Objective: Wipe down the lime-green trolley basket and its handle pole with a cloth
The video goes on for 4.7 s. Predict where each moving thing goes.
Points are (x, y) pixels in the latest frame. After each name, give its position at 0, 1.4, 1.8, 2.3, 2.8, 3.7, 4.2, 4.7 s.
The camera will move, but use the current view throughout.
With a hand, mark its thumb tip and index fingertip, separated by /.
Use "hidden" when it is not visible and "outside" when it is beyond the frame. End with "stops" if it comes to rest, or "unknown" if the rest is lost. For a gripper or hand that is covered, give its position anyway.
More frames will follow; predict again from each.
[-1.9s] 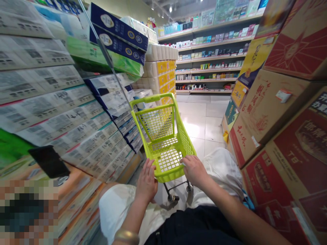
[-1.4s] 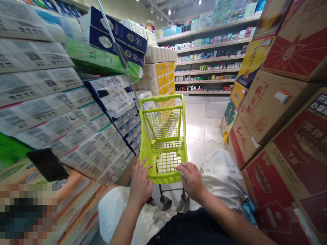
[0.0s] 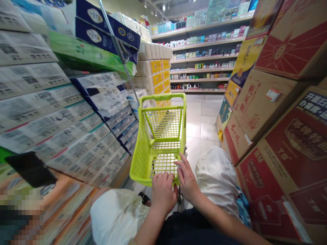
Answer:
left hand: (173, 185)/(174, 182) (171, 188)/(172, 185) (170, 188)/(172, 185) (170, 188)/(172, 184) (169, 188)/(172, 185) (171, 186)/(173, 183) (167, 186)/(169, 183) (165, 184)/(164, 188)
right hand: (179, 167)/(173, 161) (175, 165)/(168, 160) (175, 165)/(169, 167) (174, 160)/(168, 161) (175, 161)/(169, 161) (175, 162)/(169, 162) (173, 158)/(168, 159) (175, 155)/(170, 155)

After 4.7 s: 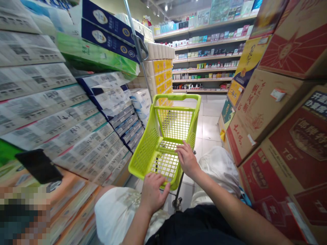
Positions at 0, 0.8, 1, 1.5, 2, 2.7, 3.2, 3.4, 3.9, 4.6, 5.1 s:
left hand: (168, 182)/(167, 187) (179, 176)/(180, 173) (179, 177)/(179, 174) (179, 180)/(178, 175) (178, 180)/(178, 175) (178, 180)/(177, 177) (178, 180)/(177, 176) (177, 180)/(177, 173) (177, 180)/(177, 174) (177, 180)/(176, 178) (172, 171)/(172, 168)
right hand: (178, 154)/(173, 154) (181, 153)/(176, 153) (181, 155)/(176, 155) (180, 159)/(174, 159) (180, 158)/(175, 158) (179, 162)/(172, 162) (179, 160)/(172, 160) (180, 155)/(175, 156) (179, 154)/(174, 154) (177, 165)/(170, 164) (173, 152)/(169, 153)

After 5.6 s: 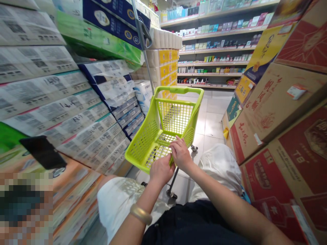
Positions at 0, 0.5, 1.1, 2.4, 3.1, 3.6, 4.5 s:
lime-green shopping trolley: (167, 133) (167, 133) (169, 132) (174, 132) (177, 133) stops
left hand: (172, 163)/(171, 159) (172, 165)/(171, 161) (167, 164)/(167, 158) (167, 159)/(165, 150) (165, 161)/(165, 151) (162, 160)/(161, 151) (160, 158)/(158, 150)
right hand: (173, 145)/(168, 147) (173, 144)/(169, 146) (174, 140)/(174, 142) (167, 142)/(169, 146) (168, 144)/(170, 148) (169, 142)/(171, 146) (171, 138)/(172, 142)

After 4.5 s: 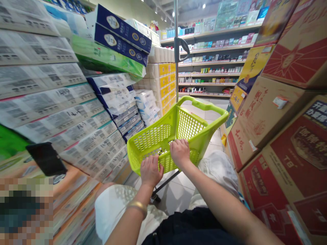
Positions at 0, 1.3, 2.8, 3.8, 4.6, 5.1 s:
lime-green shopping trolley: (175, 140) (173, 140) (167, 137) (170, 131) (171, 133) (176, 133)
left hand: (159, 164)/(157, 156) (156, 165)/(155, 158) (170, 155)/(171, 141) (174, 147)/(174, 133) (174, 151)/(174, 137) (174, 153)/(175, 138)
right hand: (169, 144)/(171, 149) (164, 149)/(166, 153) (187, 126)/(188, 129) (179, 126)/(180, 129) (181, 130)/(183, 133) (177, 135)/(179, 138)

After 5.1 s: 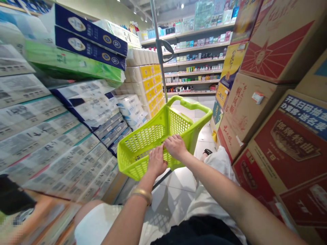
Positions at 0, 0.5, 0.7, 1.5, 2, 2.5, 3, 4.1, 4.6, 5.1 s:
lime-green shopping trolley: (163, 139) (163, 139) (163, 140) (162, 142) (163, 142) (163, 142) (163, 141) (160, 143) stops
small white cloth: hidden hidden hidden hidden hidden hidden hidden (204, 140) (202, 133) hidden
left hand: (163, 160)/(164, 144) (163, 162)/(163, 146) (162, 162)/(163, 146) (163, 162)/(164, 147) (164, 162)/(164, 147) (160, 162)/(162, 148) (156, 159)/(158, 148) (183, 157)/(185, 147) (175, 160)/(178, 152) (174, 157)/(175, 156)
right hand: (165, 141)/(167, 144) (164, 143)/(166, 146) (170, 140)/(171, 143) (182, 131)/(183, 134) (193, 122)/(193, 126) (195, 124)/(196, 127) (202, 121)/(202, 125) (198, 132)/(194, 137) (194, 132)/(192, 132) (188, 146)/(184, 148)

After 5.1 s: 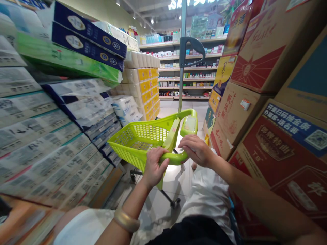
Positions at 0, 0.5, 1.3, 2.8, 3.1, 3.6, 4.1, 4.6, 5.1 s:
small white cloth: hidden hidden (180, 138) (175, 134) (176, 133) (177, 132) (178, 130) (179, 130) hidden
left hand: (169, 158)/(170, 158) (158, 157)/(160, 164) (176, 159)/(174, 148) (163, 159)/(165, 149) (164, 158)/(166, 148) (164, 158)/(165, 149) (160, 158)/(162, 149) (157, 158)/(160, 150) (155, 159)/(158, 150)
right hand: (183, 147)/(179, 149) (180, 146)/(175, 149) (177, 135)/(172, 134) (173, 132)/(169, 133) (167, 138)/(161, 139) (172, 133)/(168, 133) (177, 129)/(172, 130) (176, 129)/(171, 130) (174, 130)/(169, 130)

